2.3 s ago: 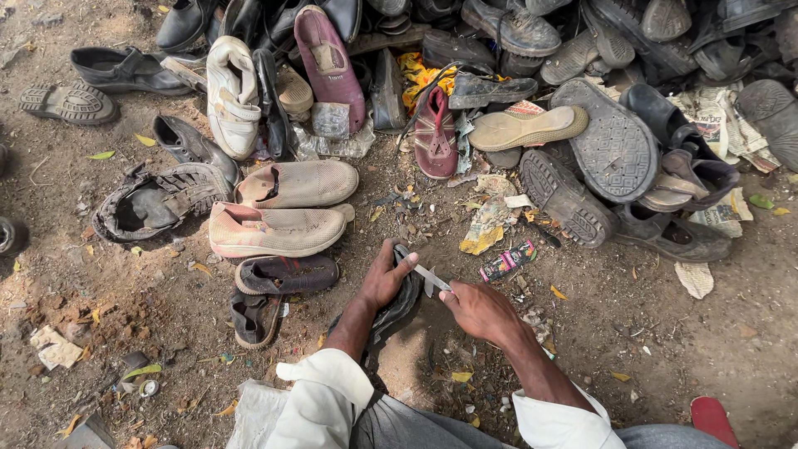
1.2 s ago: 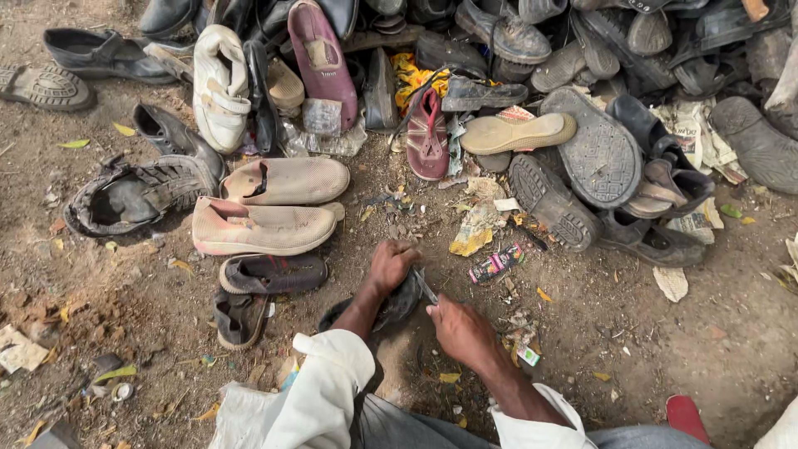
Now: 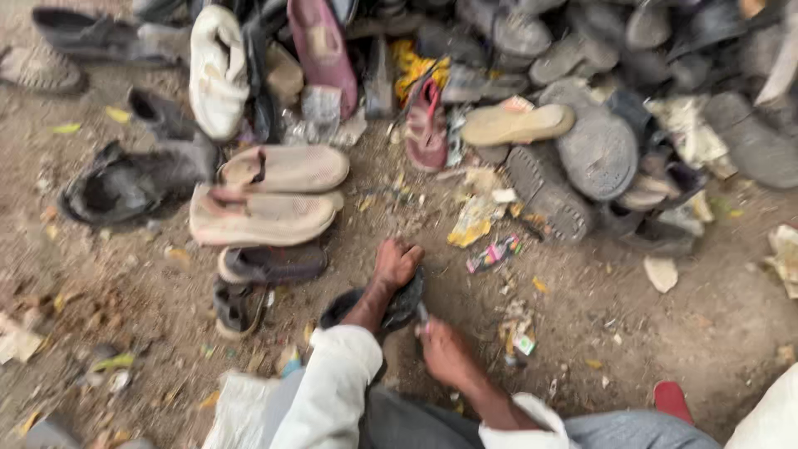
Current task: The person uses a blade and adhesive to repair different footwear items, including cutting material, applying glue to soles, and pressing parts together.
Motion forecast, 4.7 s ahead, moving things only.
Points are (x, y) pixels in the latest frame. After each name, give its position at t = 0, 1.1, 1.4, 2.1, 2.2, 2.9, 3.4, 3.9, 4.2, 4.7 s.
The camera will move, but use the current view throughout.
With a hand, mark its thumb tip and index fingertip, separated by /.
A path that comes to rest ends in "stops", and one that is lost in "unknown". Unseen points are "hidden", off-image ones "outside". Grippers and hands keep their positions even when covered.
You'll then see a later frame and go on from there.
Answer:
knife with pink handle: (421, 312) (415, 290) (409, 292) (411, 310) (407, 312) (415, 314) (398, 316) (403, 314) (408, 329) (415, 325)
worn black shoe upper: (387, 306) (385, 297) (381, 292) (387, 297) (386, 299) (396, 315) (383, 323) (389, 322) (391, 323) (395, 321)
left hand: (414, 250)/(412, 254) (406, 248)/(370, 222) (390, 243)/(377, 228) (395, 243)/(380, 234) (395, 243)/(379, 234) (393, 245)/(376, 230) (394, 276)/(373, 253) (395, 277)/(377, 260) (396, 273)/(379, 254) (396, 272)/(380, 252)
right hand: (420, 329)/(425, 336) (418, 306)/(428, 310) (411, 309)/(418, 316) (401, 321)/(404, 335) (398, 327)/(400, 340) (421, 340)/(427, 340) (408, 346)/(411, 342) (407, 330)/(415, 338) (410, 346)/(417, 347) (422, 355)/(423, 351)

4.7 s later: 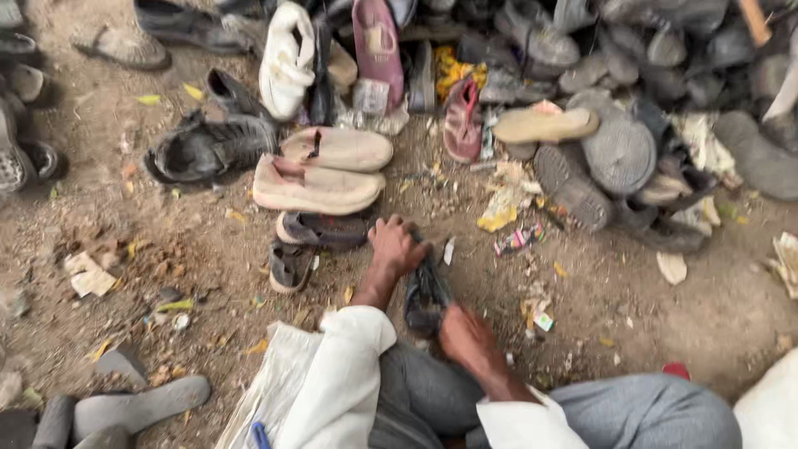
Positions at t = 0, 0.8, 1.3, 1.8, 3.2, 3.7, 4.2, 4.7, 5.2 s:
knife with pink handle: (443, 297) (455, 325) (465, 287) (469, 292) hidden (468, 295) (464, 294) (465, 305) (466, 316)
worn black shoe upper: (424, 293) (427, 297) (439, 298) (440, 299) (402, 271) (396, 275) (406, 284) (407, 285) (433, 278)
left hand: (428, 248)/(413, 230) (436, 247)/(416, 213) (419, 252)/(403, 209) (455, 287)/(438, 280) (448, 286)/(445, 280) (440, 283)/(441, 272) (443, 281)/(445, 270) (441, 280)/(447, 263) (437, 257)/(437, 248)
right hand: (449, 324)/(448, 322) (464, 340)/(465, 344) (458, 303)/(465, 315) (470, 308)/(472, 308) (462, 321)/(461, 325) (468, 314)/(468, 313) (465, 315)/(465, 293) (459, 324)/(456, 317) (475, 330)/(467, 310)

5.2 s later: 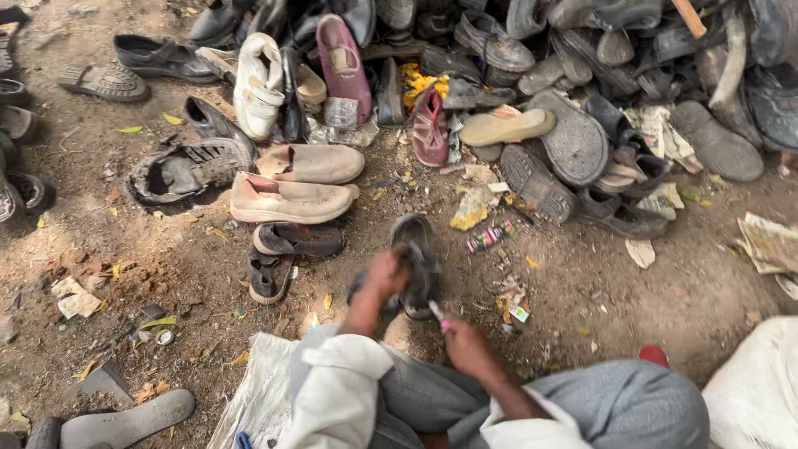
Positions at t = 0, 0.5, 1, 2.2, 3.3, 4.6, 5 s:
knife with pink handle: (438, 314) (478, 290) (475, 293) (476, 269) (487, 241) (486, 295) (462, 268)
worn black shoe upper: (405, 281) (65, 382) hidden hidden hidden hidden hidden
dusty grey shoe sole: (414, 243) (418, 266) (418, 266) hidden hidden hidden hidden
black strap shoe: (537, 183) (537, 183) (537, 183) (537, 183) (485, 207) (453, 250) (444, 250)
left hand: (407, 260)/(408, 252) (263, 296)/(250, 277) (378, 290)/(360, 293) (419, 247)/(410, 243) (456, 228)/(443, 208) (445, 268)/(443, 260) (453, 269)/(446, 267)
right hand: (447, 327)/(439, 309) (495, 314)/(493, 289) (485, 311)/(485, 287) (491, 288)/(494, 288) (471, 251)/(487, 246) (501, 310)/(505, 306) (473, 282)/(478, 284)

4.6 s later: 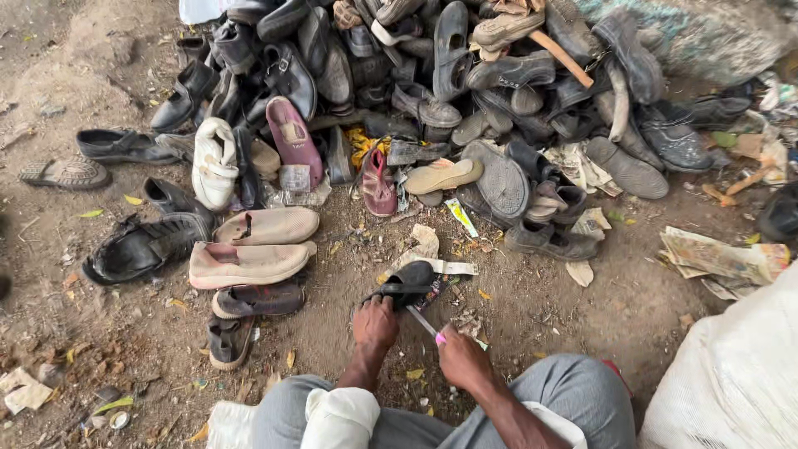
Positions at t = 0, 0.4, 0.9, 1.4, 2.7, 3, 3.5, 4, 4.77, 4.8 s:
knife with pink handle: (426, 326) (403, 302) (402, 309) (405, 309) (393, 338) (385, 346) (395, 333) (406, 329) (402, 351) (403, 353)
left hand: (388, 304)/(386, 297) (394, 304)/(388, 303) (386, 304)/(385, 306) (385, 305)/(384, 308) (392, 305)/(391, 309) (395, 300)/(390, 299) (387, 318)/(382, 312) (399, 317)/(396, 319) (409, 303)/(407, 305) (410, 303)/(407, 305)
right hand: (441, 338)/(445, 334) (414, 314)/(420, 316) (415, 333)/(418, 333) (414, 334)/(418, 330) (389, 340)/(385, 350) (384, 353)/(378, 366) (396, 334)/(390, 340) (405, 331)/(405, 346) (401, 356)/(399, 361) (402, 359)/(398, 366)

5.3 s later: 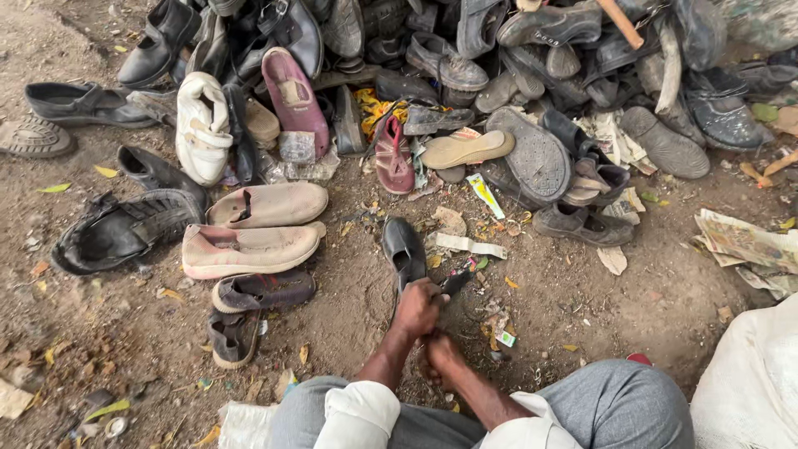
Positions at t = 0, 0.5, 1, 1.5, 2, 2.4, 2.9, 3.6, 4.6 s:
knife with pink handle: (434, 330) (440, 321) (437, 332) (424, 333) (410, 340) (418, 326) (418, 300) (426, 343) (420, 354)
black strap shoe: (405, 256) (376, 288) (372, 283) (367, 283) (367, 289) (370, 288) (397, 309) (396, 316) (395, 318)
left hand: (445, 303)/(444, 304) (440, 313)/(429, 313) (439, 298)/(433, 291) (432, 292)/(428, 284) (422, 281)/(420, 287) (400, 304)/(402, 300) (415, 303)/(412, 303) (412, 301)/(407, 296) (412, 297)/(408, 294)
right hand: (429, 334)/(423, 352) (438, 328)/(433, 335) (434, 342)/(437, 350) (420, 351)/(421, 358) (404, 345)/(406, 355) (418, 336)/(419, 341) (427, 318)/(426, 328) (422, 350)/(423, 356) (423, 369)/(426, 387)

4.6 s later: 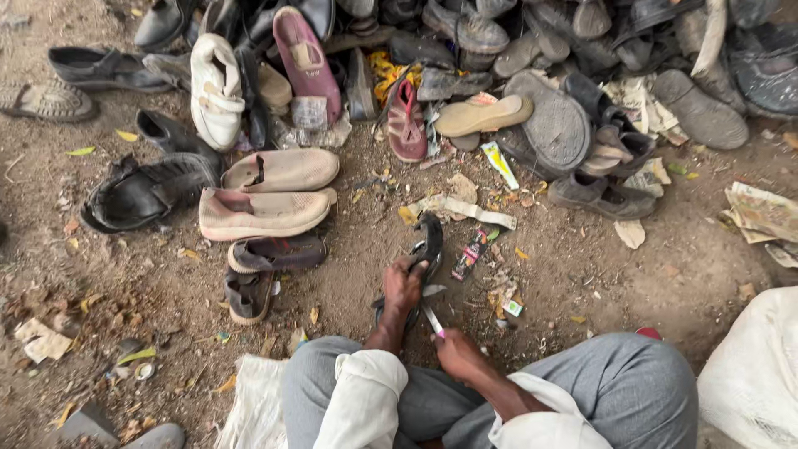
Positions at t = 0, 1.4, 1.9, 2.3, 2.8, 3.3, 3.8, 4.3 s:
knife with pink handle: (433, 321) (428, 310) (440, 290) (443, 315) (426, 334) (446, 311) (438, 319) (443, 298)
black strap shoe: (409, 284) (415, 263) (430, 248) (432, 247) (432, 236) (419, 258) (419, 257) (388, 289)
black leather strip: hidden (511, 263) (500, 241) (471, 236) (465, 219) (482, 233) (465, 231) (410, 233)
left hand: (427, 265)/(423, 262) (421, 303)/(411, 288) (436, 279)/(430, 274) (437, 274)/(429, 272) (435, 267)/(429, 269) (442, 277)/(431, 276) (444, 266)/(437, 266) (419, 263)/(410, 272)
right hand: (436, 336)/(438, 353) (428, 317)/(437, 324) (441, 295)/(439, 308) (446, 323)/(444, 337) (431, 348)/(429, 361) (440, 318)/(439, 332) (433, 330)/(431, 348) (439, 304)/(442, 319)

